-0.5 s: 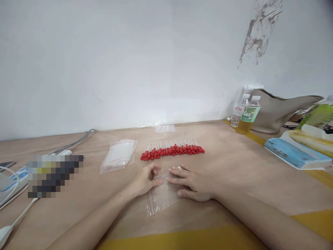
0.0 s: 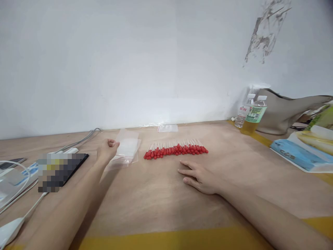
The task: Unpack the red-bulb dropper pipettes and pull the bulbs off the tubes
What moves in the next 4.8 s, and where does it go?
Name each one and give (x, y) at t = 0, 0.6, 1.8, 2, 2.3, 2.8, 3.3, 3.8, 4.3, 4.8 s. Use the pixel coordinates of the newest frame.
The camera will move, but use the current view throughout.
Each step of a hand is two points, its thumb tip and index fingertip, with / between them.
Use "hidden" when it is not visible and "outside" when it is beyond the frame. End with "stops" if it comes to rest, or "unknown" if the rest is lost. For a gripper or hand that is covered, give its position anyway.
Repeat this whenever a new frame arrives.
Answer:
clear zip bag: (126, 143) (122, 150) (118, 151) stops
red rubber bulb: hidden hidden (160, 167) (160, 168) (160, 165) (163, 168) hidden hidden hidden (138, 151)
clear dropper tube: hidden hidden (175, 167) (171, 167) (170, 164) (170, 167) (169, 169) (169, 170) (175, 160) (174, 159)
left hand: (120, 144)/(115, 144) (134, 156)/(133, 150) (156, 170)/(159, 167) (156, 170)/(159, 166) (162, 169)/(166, 159) (166, 170)/(168, 169) (165, 169)/(164, 174) (165, 170)/(163, 176) (149, 159)/(153, 161) (140, 152)/(140, 151)
right hand: (186, 181)/(179, 171) (186, 183)/(179, 171) (180, 177)/(179, 159) (173, 171)/(171, 164) (172, 167)/(169, 164) (171, 170)/(172, 172) (172, 172)/(172, 172) (174, 171)/(171, 171) (182, 162)/(176, 158) (176, 166)/(176, 167)

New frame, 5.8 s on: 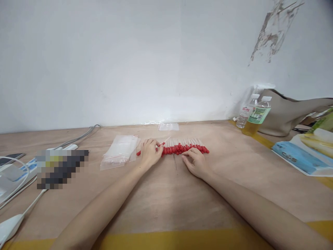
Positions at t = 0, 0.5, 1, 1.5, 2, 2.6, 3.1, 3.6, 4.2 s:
red rubber bulb: (162, 144) (166, 166) (170, 167) hidden hidden (138, 147) (138, 150) (137, 153) (137, 153)
clear dropper tube: (155, 147) (175, 165) (175, 167) (172, 169) (177, 157) (177, 161) (177, 163) stops
red rubber bulb: hidden hidden hidden hidden hidden hidden hidden (170, 149) (160, 157)
left hand: (161, 146)/(160, 148) (163, 167)/(163, 165) (170, 170)/(171, 167) (168, 170)/(168, 172) (147, 156)/(151, 153) (141, 147)/(139, 149) (147, 146)/(147, 145) (173, 151)/(173, 150) (157, 161)/(160, 158)
right hand: (184, 156)/(182, 155) (176, 168)/(173, 161) (173, 169)/(173, 168) (175, 170)/(176, 171) (183, 161)/(177, 157) (181, 161)/(178, 162) (179, 160)/(177, 161) (174, 169)/(174, 162) (180, 160)/(178, 151)

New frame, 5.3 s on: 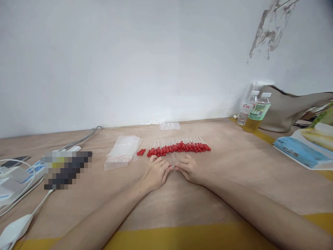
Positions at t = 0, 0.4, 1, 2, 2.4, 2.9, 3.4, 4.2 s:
red rubber bulb: (171, 167) hidden hidden hidden (138, 151) stops
clear dropper tube: (176, 167) (174, 169) (178, 160) (179, 162) (178, 162) stops
red rubber bulb: hidden hidden hidden hidden hidden (166, 149) (162, 156) (170, 168)
clear dropper tube: hidden hidden hidden hidden hidden hidden (172, 151) (176, 168)
red rubber bulb: hidden hidden hidden hidden hidden (159, 139) (141, 131) (141, 131)
clear dropper tube: hidden hidden hidden hidden hidden (150, 141) (141, 136) (141, 136)
left hand: (171, 167)/(169, 170) (169, 169)/(167, 175) (155, 160)/(156, 165) (152, 149)/(155, 149) (161, 149)/(163, 147) (168, 150)/(169, 148) (159, 158)/(162, 153) (171, 168)/(171, 171)
right hand: (177, 168)/(177, 170) (179, 169)/(177, 170) (186, 161)/(180, 160) (177, 172)/(176, 162) (174, 174)/(172, 163) (174, 173)/(172, 163) (178, 161)/(180, 146) (177, 168)/(176, 169)

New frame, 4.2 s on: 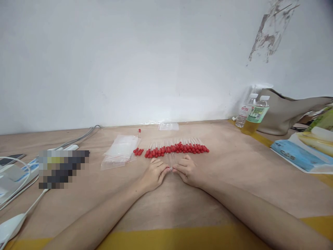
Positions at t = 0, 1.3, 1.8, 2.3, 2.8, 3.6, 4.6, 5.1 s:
red rubber bulb: (168, 169) (140, 141) (138, 148) stops
clear dropper tube: (174, 169) (179, 153) (176, 162) stops
red rubber bulb: (139, 131) (139, 131) (139, 131) (139, 131) (150, 139) (175, 160) (161, 155) (173, 164)
clear dropper tube: (139, 137) (139, 137) (139, 137) hidden hidden (166, 163) (172, 153) (177, 164)
left hand: (169, 169)/(169, 172) (138, 144)/(142, 141) (137, 143)/(135, 145) (140, 134)/(139, 134) (145, 131)/(139, 129) (160, 167)/(164, 165) (162, 166)/(162, 156) (172, 165)/(174, 163)
right hand: (174, 169)/(174, 170) (185, 155)/(181, 154) (183, 159)/(179, 158) (172, 170)/(175, 161) (174, 164)/(176, 157) (175, 167)/(174, 154) (184, 154)/(180, 153) (177, 165)/(174, 166)

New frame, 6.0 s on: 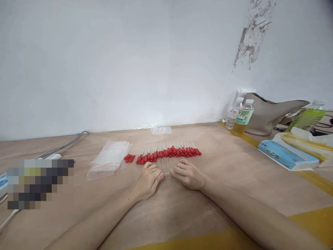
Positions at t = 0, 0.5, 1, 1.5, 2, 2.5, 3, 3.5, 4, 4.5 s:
red rubber bulb: (149, 163) (133, 154) (118, 146) (121, 153) (123, 159) stops
clear dropper tube: (169, 174) (174, 158) (173, 161) (173, 164) (172, 166) (171, 169) stops
red rubber bulb: hidden hidden hidden hidden hidden (140, 160) (146, 163) (157, 173) (160, 175) hidden
clear dropper tube: hidden hidden hidden hidden hidden hidden (160, 158) (165, 173) (165, 175) (165, 177)
left hand: (163, 174)/(161, 182) (147, 162)/(151, 165) (121, 147)/(122, 144) (122, 153)/(123, 151) (122, 149)/(120, 154) (143, 153)/(138, 157) (147, 163)/(147, 165) (157, 175)/(159, 173) (159, 178)/(160, 178) (158, 179)/(157, 184)
right hand: (174, 174)/(169, 174) (180, 160)/(175, 158) (179, 163)/(176, 164) (169, 173)/(172, 169) (167, 178)/(169, 168) (174, 167)/(171, 164) (179, 159)/(175, 153) (167, 174)/(164, 169) (166, 176)/(169, 179) (170, 177)/(168, 176)

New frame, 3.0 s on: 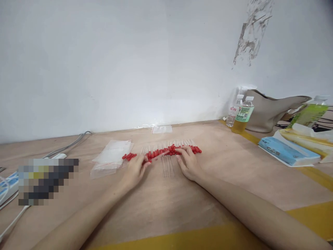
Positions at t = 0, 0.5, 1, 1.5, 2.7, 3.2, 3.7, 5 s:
red rubber bulb: (147, 160) (157, 170) (160, 173) hidden (120, 146) (119, 152) (120, 150) (123, 155)
clear dropper tube: (160, 156) (165, 170) (165, 172) (166, 175) (173, 163) hidden hidden hidden
left hand: (148, 161)/(148, 162) (158, 173)/(160, 170) (160, 175)/(161, 175) (159, 176)/(158, 181) (121, 148)/(122, 144) (126, 151)/(124, 154) (126, 148)/(124, 150) (161, 168)/(159, 171)
right hand: (179, 157)/(175, 151) (167, 171)/(165, 166) (167, 173)/(169, 176) (170, 174)/(168, 173) (176, 165)/(173, 165) (169, 171)/(171, 164) (173, 165)/(170, 162) (180, 157)/(175, 152)

